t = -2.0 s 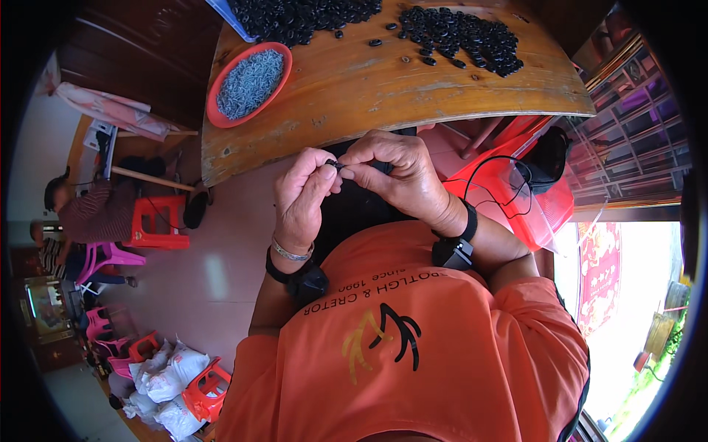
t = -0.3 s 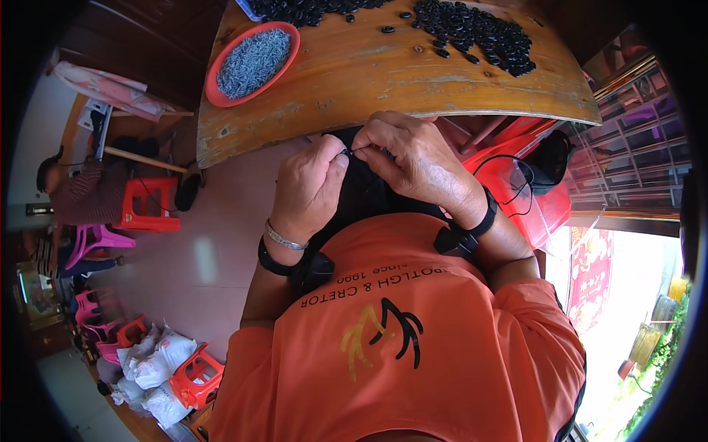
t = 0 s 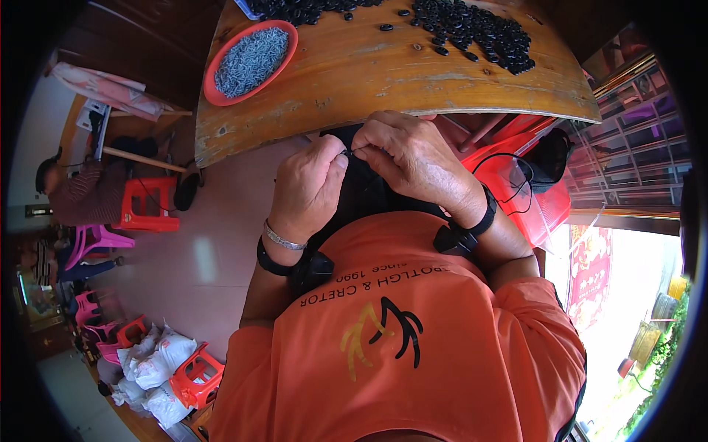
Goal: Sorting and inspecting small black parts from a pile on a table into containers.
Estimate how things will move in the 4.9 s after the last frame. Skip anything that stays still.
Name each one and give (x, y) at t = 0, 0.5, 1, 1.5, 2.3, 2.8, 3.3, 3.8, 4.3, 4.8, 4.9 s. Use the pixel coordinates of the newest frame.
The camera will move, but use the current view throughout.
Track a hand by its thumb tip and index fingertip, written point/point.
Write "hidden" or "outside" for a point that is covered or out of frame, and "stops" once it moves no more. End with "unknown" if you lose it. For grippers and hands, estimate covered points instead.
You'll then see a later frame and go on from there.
small black plastic part: (345, 152) (348, 156) (343, 150) (344, 155) (333, 173) (320, 149) (341, 142) (346, 144) stops
left hand: (341, 158)/(339, 156) (347, 160)/(340, 163) (343, 155)/(341, 161) (342, 154)/(346, 168) (330, 173)/(334, 184) (317, 149)/(323, 160) (339, 139)/(344, 152) (347, 145)/(348, 158) (344, 150)/(340, 151) stops
right hand: (368, 155)/(367, 149) (369, 157)/(368, 151) (359, 153)/(354, 147) (357, 155)/(348, 151) (387, 168)/(388, 167) (398, 143)/(390, 141) (366, 131)/(352, 135) (366, 133)/(354, 134) (362, 141)/(359, 139) (358, 145)/(357, 142) (357, 145)/(358, 142)

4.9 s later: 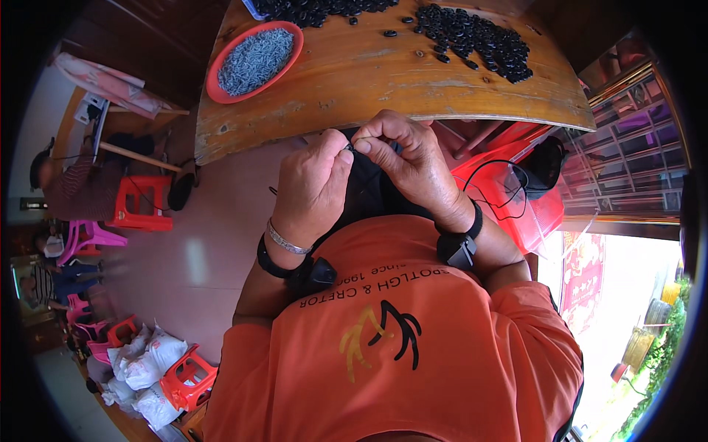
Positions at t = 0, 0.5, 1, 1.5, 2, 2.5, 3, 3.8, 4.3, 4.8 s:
small black plastic part: (348, 147) (349, 147) (344, 143) (304, 137) (308, 141) (324, 141) (324, 130) (321, 141) (319, 137) (332, 137)
black oval plastic cap: hidden hidden hidden hidden (462, 60) (402, 86) (339, 116) (329, 137) (335, 134) (343, 121)
left hand: (347, 153)/(343, 153) (348, 152)/(345, 154) (340, 147)/(340, 156) (299, 139)/(307, 143) (304, 140)/(311, 149) (318, 141)/(326, 151) (315, 131)/(327, 138) (312, 141)/(326, 146) (309, 139)/(323, 143) (330, 138)/(333, 150)
right hand: (360, 147)/(361, 144) (364, 142)/(355, 138) (371, 137)/(361, 124) (482, 65)/(482, 60) (467, 66)/(465, 60) (414, 88)/(400, 74) (352, 112)/(344, 106) (339, 139)/(332, 133) (345, 134)/(336, 124) (355, 122)/(350, 112)

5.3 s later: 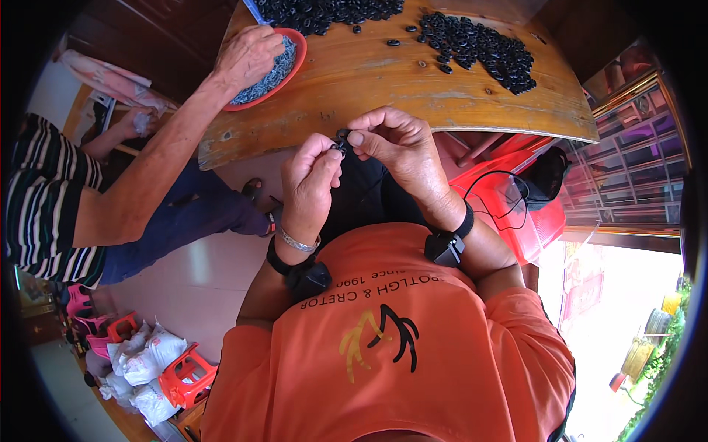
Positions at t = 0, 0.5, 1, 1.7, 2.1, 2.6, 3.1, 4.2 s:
left hand: (335, 151)/(338, 160) (330, 148)/(335, 156) (339, 156)/(346, 165) (348, 147)/(354, 159) (347, 144)/(355, 163) (340, 151)/(348, 174) (336, 151)/(349, 171) (338, 153)/(355, 163)
right hand: (354, 139)/(350, 127) (344, 158)/(339, 137) (353, 156)/(348, 142) (357, 162)/(350, 144) (359, 163)/(355, 141) (353, 168)/(349, 153) (350, 167)/(346, 154) (449, 72)/(453, 66)

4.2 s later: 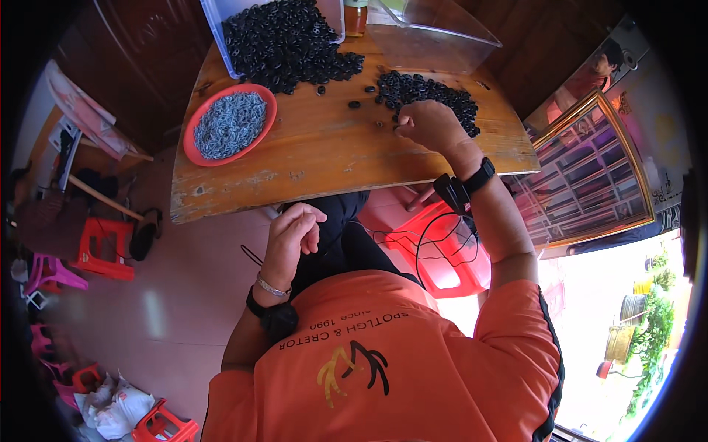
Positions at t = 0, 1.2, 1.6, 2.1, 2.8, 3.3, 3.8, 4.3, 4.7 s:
small black plastic part: hidden hidden hidden hidden hidden hidden hidden (273, 105) (262, 153)
left hand: (307, 212)/(322, 221) (389, 367)/(491, 392) (327, 251)/(441, 303) (282, 135)/(308, 144) (293, 194)/(402, 246) (273, 155)/(432, 262) (317, 121)/(353, 150) (255, 118)/(282, 126) (254, 152)/(269, 158)
right hand: (403, 129)/(406, 123) (324, 87)/(320, 87) (325, 87)/(324, 85) (330, 67)/(329, 67) (339, 73)/(336, 72) (335, 74)/(329, 72) (331, 69)/(328, 65) (280, 102)/(268, 98) (279, 143)/(271, 138)

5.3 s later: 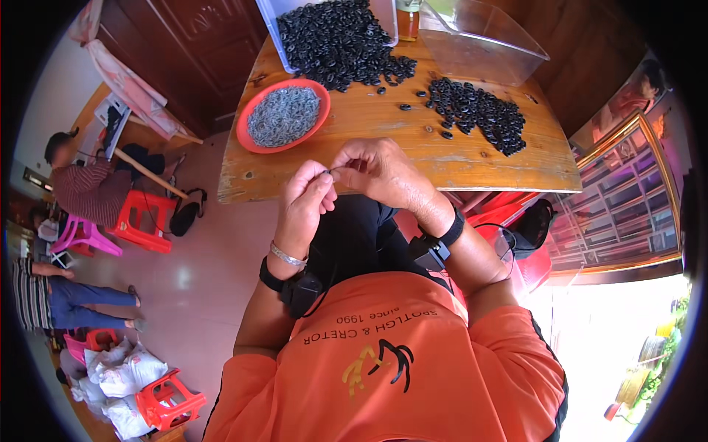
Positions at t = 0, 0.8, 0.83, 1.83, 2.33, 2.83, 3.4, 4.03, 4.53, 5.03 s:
small black plastic part: (327, 173) (315, 182) (314, 182) (315, 188) (314, 190) (336, 190) (343, 192) (345, 196) stops
left hand: (328, 173)/(331, 182) (311, 183)/(317, 192) (311, 182)/(317, 193) (311, 187)/(319, 196) (311, 189)/(318, 200) (333, 188)/(338, 199) (344, 192)/(342, 200) (345, 199)/(342, 203) stops
right hand: (340, 176)/(340, 171) (369, 87)/(371, 90) (369, 87)/(370, 90) (376, 86)/(376, 87) (373, 82)/(373, 83) (378, 123)/(371, 124) (372, 172)/(365, 176) (356, 189)/(354, 192) stops

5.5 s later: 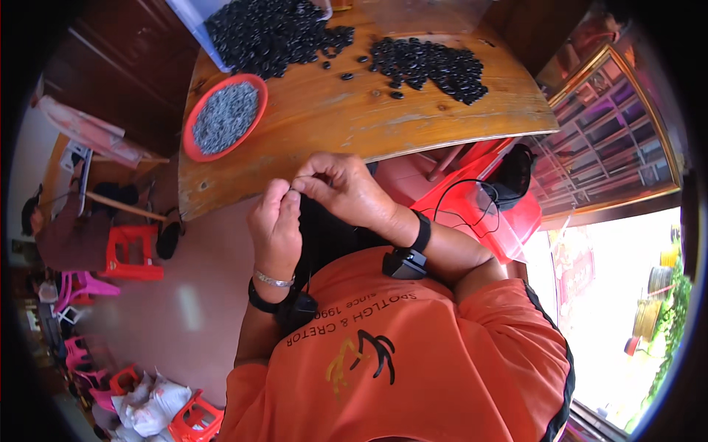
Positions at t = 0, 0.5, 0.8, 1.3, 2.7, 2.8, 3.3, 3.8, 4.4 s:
small black plastic part: (292, 190) (297, 189) (299, 188) (305, 187) (314, 195) stops
black oval plastic cap: (396, 95) (385, 109) (377, 119) (363, 137) (323, 185) stops
left hand: (294, 193)/(294, 198) (295, 190)/(299, 200) (298, 189)/(303, 199) (301, 187)/(307, 197) (314, 196)/(316, 204) stops
right hand: (301, 184)/(303, 184) (398, 98)/(400, 90) (397, 94)/(401, 89) (369, 144)/(367, 128) (335, 186)/(331, 172) (335, 187)/(330, 174) (330, 194)/(324, 181) stops

